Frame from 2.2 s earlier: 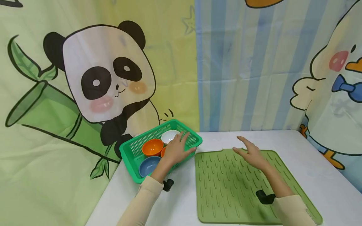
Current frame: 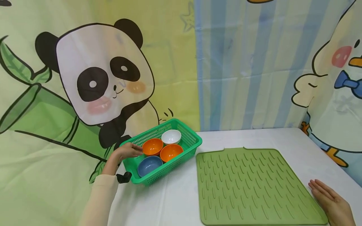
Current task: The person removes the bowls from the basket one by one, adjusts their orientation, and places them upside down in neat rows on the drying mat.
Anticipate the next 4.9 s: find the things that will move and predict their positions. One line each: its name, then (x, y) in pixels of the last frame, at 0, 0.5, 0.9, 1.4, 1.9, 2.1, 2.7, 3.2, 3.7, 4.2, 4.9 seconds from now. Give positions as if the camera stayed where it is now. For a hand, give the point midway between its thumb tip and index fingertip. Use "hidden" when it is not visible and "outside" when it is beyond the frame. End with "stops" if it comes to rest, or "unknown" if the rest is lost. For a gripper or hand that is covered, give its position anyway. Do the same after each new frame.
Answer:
blue bowl: (150, 166) (150, 166) (150, 166) (151, 165) (150, 164) (150, 165) (150, 164) (148, 162) (147, 157) (157, 153) (194, 168)
left hand: (141, 153) (142, 158) (143, 160) (145, 162) (143, 160) (144, 160) (143, 158) (140, 156) (135, 153) (144, 149) (183, 159)
right hand: (315, 184) (316, 184) (317, 182) (316, 183) (313, 184) (310, 184) (308, 186) stops

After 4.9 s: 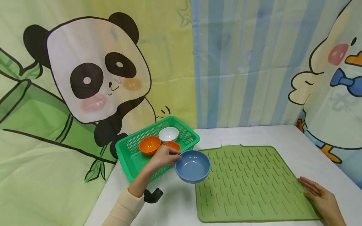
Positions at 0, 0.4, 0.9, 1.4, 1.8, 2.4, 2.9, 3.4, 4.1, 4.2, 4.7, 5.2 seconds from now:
blue bowl: (192, 166) (197, 167) (205, 158) (208, 159) (207, 160) (207, 159) (212, 153) (214, 146) (211, 165) (211, 167) (210, 171) (210, 170)
left hand: (181, 157) (185, 157) (193, 149) (196, 148) (197, 149) (196, 148) (195, 141) (192, 143) (202, 164) (203, 165) (206, 170) (205, 169)
right hand: (301, 183) (303, 178) (268, 150) (220, 172) (216, 170) (217, 168) (222, 157) (226, 148) (221, 158) (221, 160) stops

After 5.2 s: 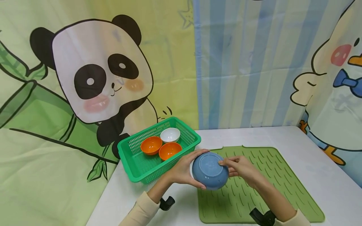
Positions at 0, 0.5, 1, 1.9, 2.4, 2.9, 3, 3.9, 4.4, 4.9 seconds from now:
blue bowl: (210, 171) (209, 168) (208, 166) (217, 155) (220, 155) (222, 160) (222, 160) (222, 162) stops
left hand: (206, 170) (204, 166) (203, 165) (213, 155) (218, 155) (219, 159) unknown
right hand: (219, 162) (217, 156) (214, 165) (221, 155) (224, 154) (225, 159) (225, 159) (225, 161) (225, 160) (225, 158)

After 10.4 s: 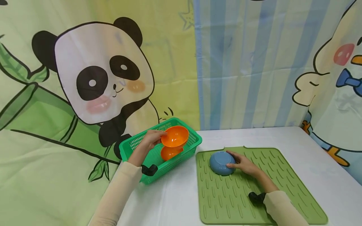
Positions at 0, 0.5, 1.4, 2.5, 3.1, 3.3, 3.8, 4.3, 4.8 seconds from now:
orange bowl: (175, 137) (201, 157) (211, 154) (210, 155) (212, 152) (216, 148) (219, 140) (216, 153) (213, 166)
left hand: (166, 135) (192, 148) (202, 145) (202, 145) (203, 141) (200, 135) (201, 143) (204, 155) (207, 162)

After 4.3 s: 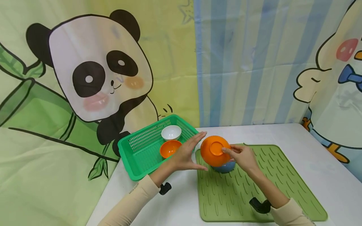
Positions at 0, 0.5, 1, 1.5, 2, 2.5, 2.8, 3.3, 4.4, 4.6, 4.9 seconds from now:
orange bowl: (216, 151) (214, 164) (213, 167) (214, 164) (212, 162) (216, 162) (229, 161) (248, 156) (259, 157) stops
left hand: (205, 154) (208, 161) (209, 166) (209, 163) (208, 161) (212, 161) (225, 160) (245, 155) (255, 157) (256, 158) (256, 160)
right hand: (224, 149) (219, 157) (219, 160) (219, 153) (217, 160) (218, 163) (231, 162) (251, 156) (260, 158) stops

